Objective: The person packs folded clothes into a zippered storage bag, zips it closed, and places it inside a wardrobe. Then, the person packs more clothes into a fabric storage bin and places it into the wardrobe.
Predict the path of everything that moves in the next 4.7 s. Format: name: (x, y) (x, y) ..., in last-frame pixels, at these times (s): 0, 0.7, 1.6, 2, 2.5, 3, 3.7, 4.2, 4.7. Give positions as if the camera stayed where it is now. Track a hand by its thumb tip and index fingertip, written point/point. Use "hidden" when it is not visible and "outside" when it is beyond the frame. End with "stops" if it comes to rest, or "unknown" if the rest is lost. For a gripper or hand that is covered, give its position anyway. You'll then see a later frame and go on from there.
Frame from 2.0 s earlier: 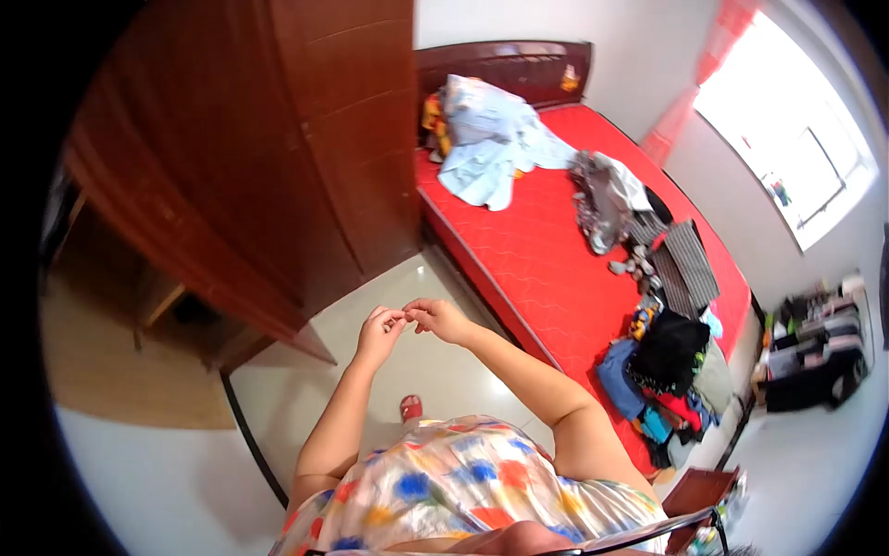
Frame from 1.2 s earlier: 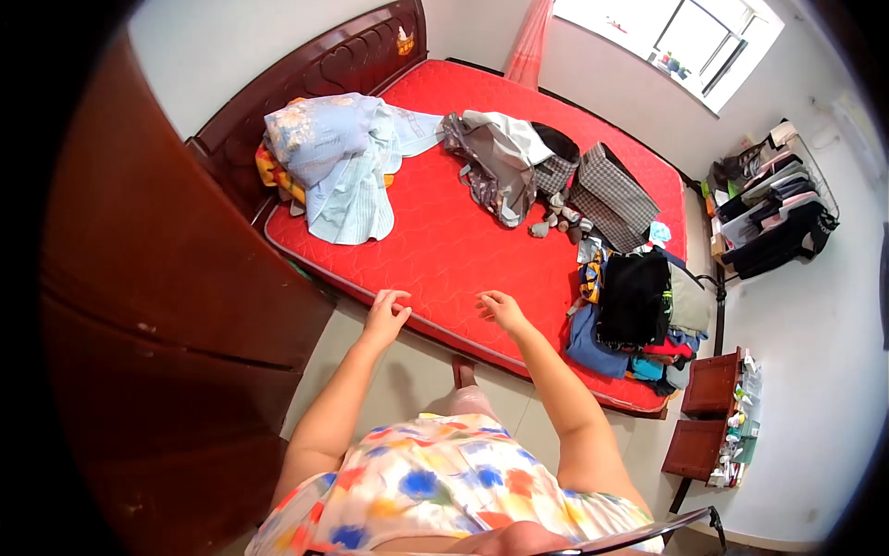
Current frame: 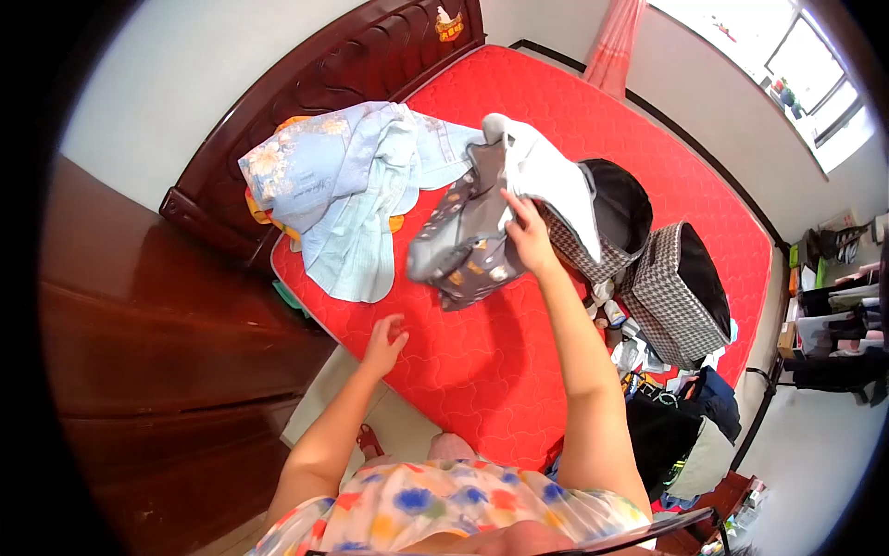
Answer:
gray patterned zippered storage bag: (493, 211) (512, 306) (474, 322) (460, 342) (456, 340) (449, 324) (434, 309) (436, 304) (442, 315)
left hand: (404, 334)/(400, 320) (456, 320)/(453, 303) (372, 281)/(371, 277) (378, 317)/(372, 316) (418, 346)/(425, 336) (423, 335)/(436, 320) (393, 310)/(396, 301) (384, 288)/(385, 292) (380, 310)/(373, 296)
right hand: (512, 227)/(505, 193) (553, 369)/(567, 343) (554, 416)/(576, 401) (529, 413)/(534, 409) (475, 316)/(470, 302) (505, 293)/(506, 286) (496, 287)/(490, 273) (476, 244)/(482, 232) (495, 308)/(495, 284)

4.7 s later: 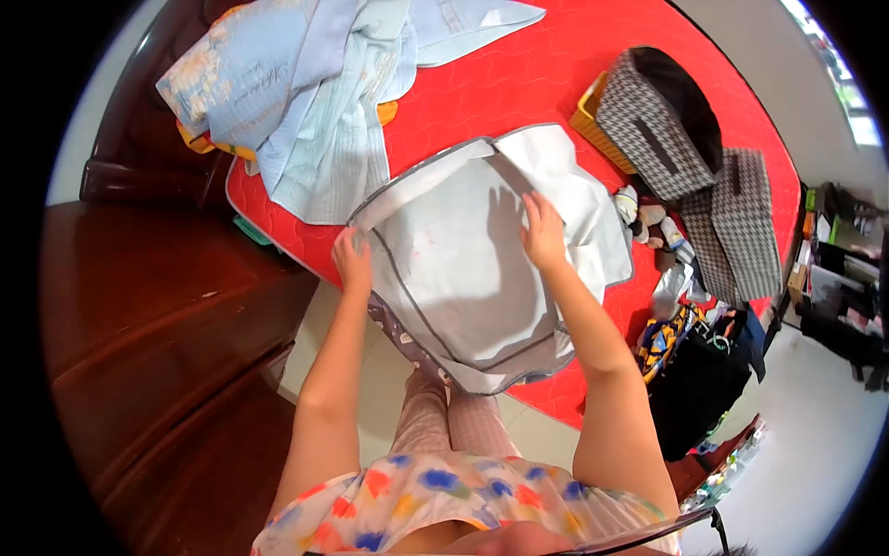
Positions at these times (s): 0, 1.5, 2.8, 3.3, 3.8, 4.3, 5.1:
gray patterned zippered storage bag: (472, 261) (458, 292) (458, 292) (458, 292) (458, 292) (458, 292) (449, 278)
folded black clothes with green print: (697, 389) (725, 371) (691, 390) (564, 378) (439, 285) (435, 270) (420, 265)
left hand: (367, 246)/(353, 229) (632, 334)/(631, 309) (659, 391)/(651, 364) (526, 391)/(525, 372) (425, 305)/(416, 298) (442, 297)/(433, 278) (387, 287)/(361, 256)
right hand: (526, 228)/(526, 197) (703, 399)/(732, 396) (705, 397)/(723, 377) (599, 392)/(634, 348) (465, 274)/(477, 249) (399, 292)/(405, 247) (403, 264)/(401, 236)

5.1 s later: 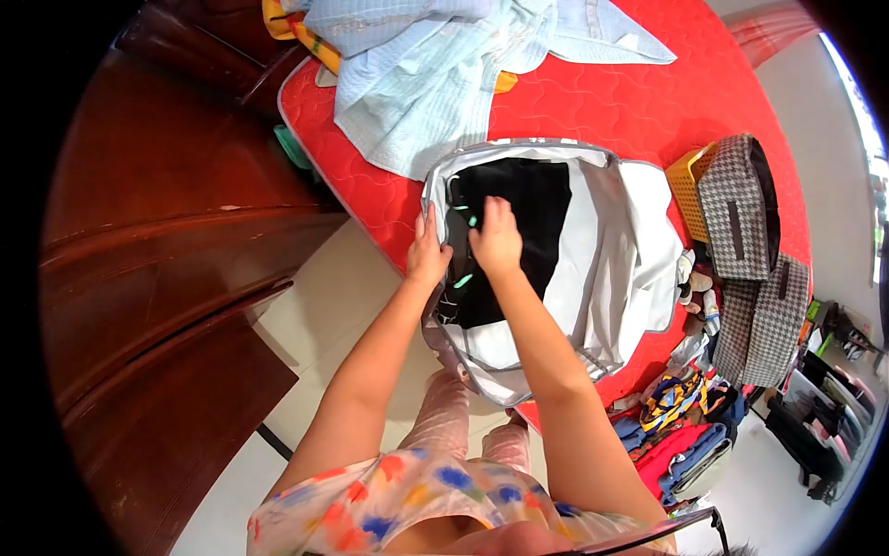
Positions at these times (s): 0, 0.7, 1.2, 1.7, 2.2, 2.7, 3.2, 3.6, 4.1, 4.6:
gray patterned zippered storage bag: (556, 271) (555, 275) (594, 212) stops
folded black clothes with green print: (506, 239) (493, 237) (503, 183) stops
stack of khaki and blue folded clothes: (699, 464) (699, 464) (699, 464) (699, 464) (699, 464) (699, 464) (721, 430) (726, 453) (699, 433) (706, 449)
left hand: (444, 247)/(428, 202) (433, 266)/(422, 219) (498, 292)/(513, 260) (658, 381)/(670, 373) (697, 402)/(703, 374) (735, 408)/(728, 375) (731, 411)/(723, 386) (738, 424)/(727, 413) (685, 400)/(668, 385) (696, 442)/(693, 412)
right hand: (477, 230)/(489, 198) (450, 287)/(450, 251) (576, 337)/(574, 309) (680, 434)/(687, 420) (680, 472)/(682, 464) (701, 477)/(699, 473) (731, 445)/(721, 440) (737, 467)/(727, 456) (719, 458)/(717, 448) (717, 465)/(718, 452)

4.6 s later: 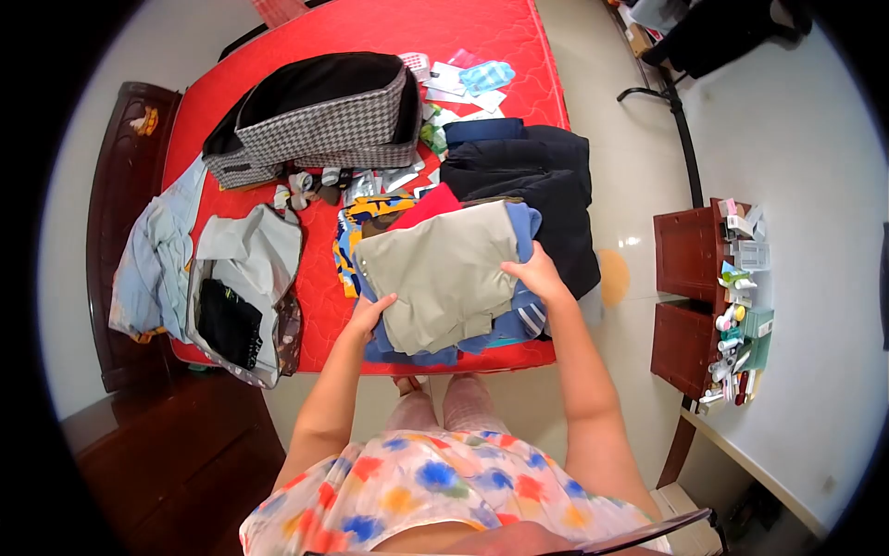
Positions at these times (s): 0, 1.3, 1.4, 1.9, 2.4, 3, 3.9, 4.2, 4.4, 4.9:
gray patterned zippered storage bag: (247, 296) (247, 296) (247, 296) (247, 296) (247, 296) (247, 296) (248, 286) (240, 289) (256, 295) (243, 314)
stack of khaki and blue folded clothes: (444, 278) (238, 423) (231, 414) (229, 353) (233, 317) (248, 291) (239, 281) (228, 283) (229, 292) (229, 292)
left hand: (395, 296)/(383, 282) (270, 426)/(264, 421) (260, 420)/(255, 415) (230, 362)/(215, 358) (239, 294)/(240, 284) (236, 278)/(230, 262) (284, 300)/(290, 290) (282, 308)/(283, 297) (290, 341)/(290, 329) (287, 398)/(287, 393)
right hand: (503, 263)/(520, 244) (241, 396)/(229, 373) (237, 384)/(229, 360) (268, 338)/(275, 318) (272, 320)/(283, 317) (306, 315)/(316, 300) (311, 268)/(312, 263) (290, 274)/(288, 265) (289, 310)/(288, 303) (293, 337)/(286, 329)

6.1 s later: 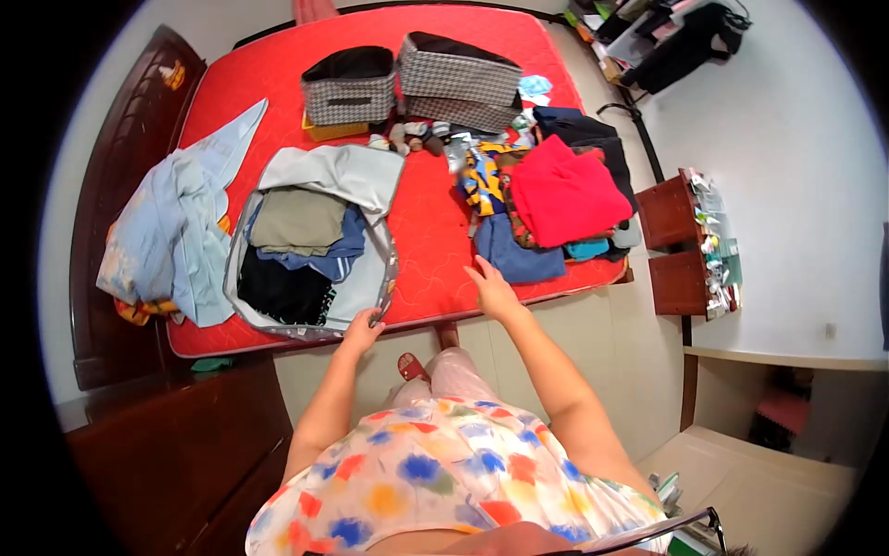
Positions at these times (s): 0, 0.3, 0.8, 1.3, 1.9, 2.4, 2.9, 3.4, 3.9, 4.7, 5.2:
gray patterned zippered storage bag: (314, 243) (314, 243) (314, 243) (314, 243) (314, 243) (314, 243) (314, 243) (314, 243) (314, 243) (329, 278) (336, 280)
stack of red and camouflage folded clothes: (565, 192) (565, 192) (562, 192) (554, 200) (560, 204) (544, 219) (446, 277) (312, 315) (351, 296) (341, 287) (340, 285)
left hand: (383, 326)/(378, 311) (422, 274)/(417, 255) (501, 239)/(478, 231) (510, 227)/(474, 225) (521, 210)/(504, 212) (500, 240)/(491, 237) (412, 331)/(403, 325) (317, 376)/(307, 377) (353, 343)/(345, 345) (354, 328)/(349, 330) (382, 362)/(380, 356)
right hand: (482, 295)/(468, 269) (547, 279)/(553, 247) (605, 220)/(614, 205) (600, 209)/(606, 195) (600, 218)/(593, 215) (586, 225)/(584, 214) (508, 259)/(498, 242) (363, 271)/(349, 257) (405, 263)/(396, 257) (370, 351)/(360, 316) (377, 335)/(356, 311)

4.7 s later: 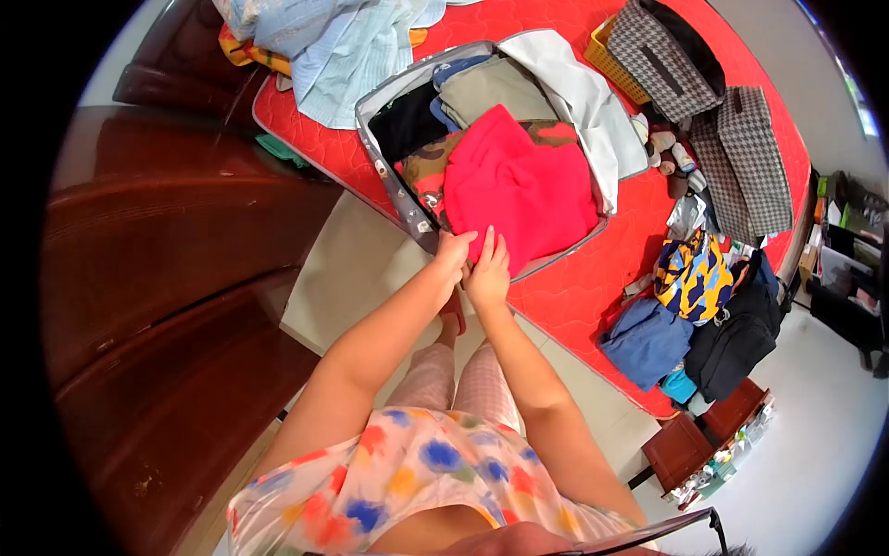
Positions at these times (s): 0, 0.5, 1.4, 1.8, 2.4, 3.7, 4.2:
gray patterned zippered storage bag: (493, 156) (496, 162) (480, 171) (490, 169) (491, 159) (538, 114) (538, 114)
stack of red and camouflage folded clothes: (507, 188) (507, 183) (479, 210) (496, 210) (541, 154) stops
left hand: (474, 231)/(465, 222) (462, 276)/(466, 268) (439, 307)/(436, 302) (447, 308)/(449, 306) (440, 303)/(444, 300) (705, 317)/(698, 307) (707, 309)/(702, 294)
right hand: (468, 266)/(494, 228) (488, 257)/(492, 216) (481, 241)/(486, 200) (498, 229)/(497, 195) (498, 255)/(493, 246) (706, 382)/(705, 371) (741, 342)/(745, 344)

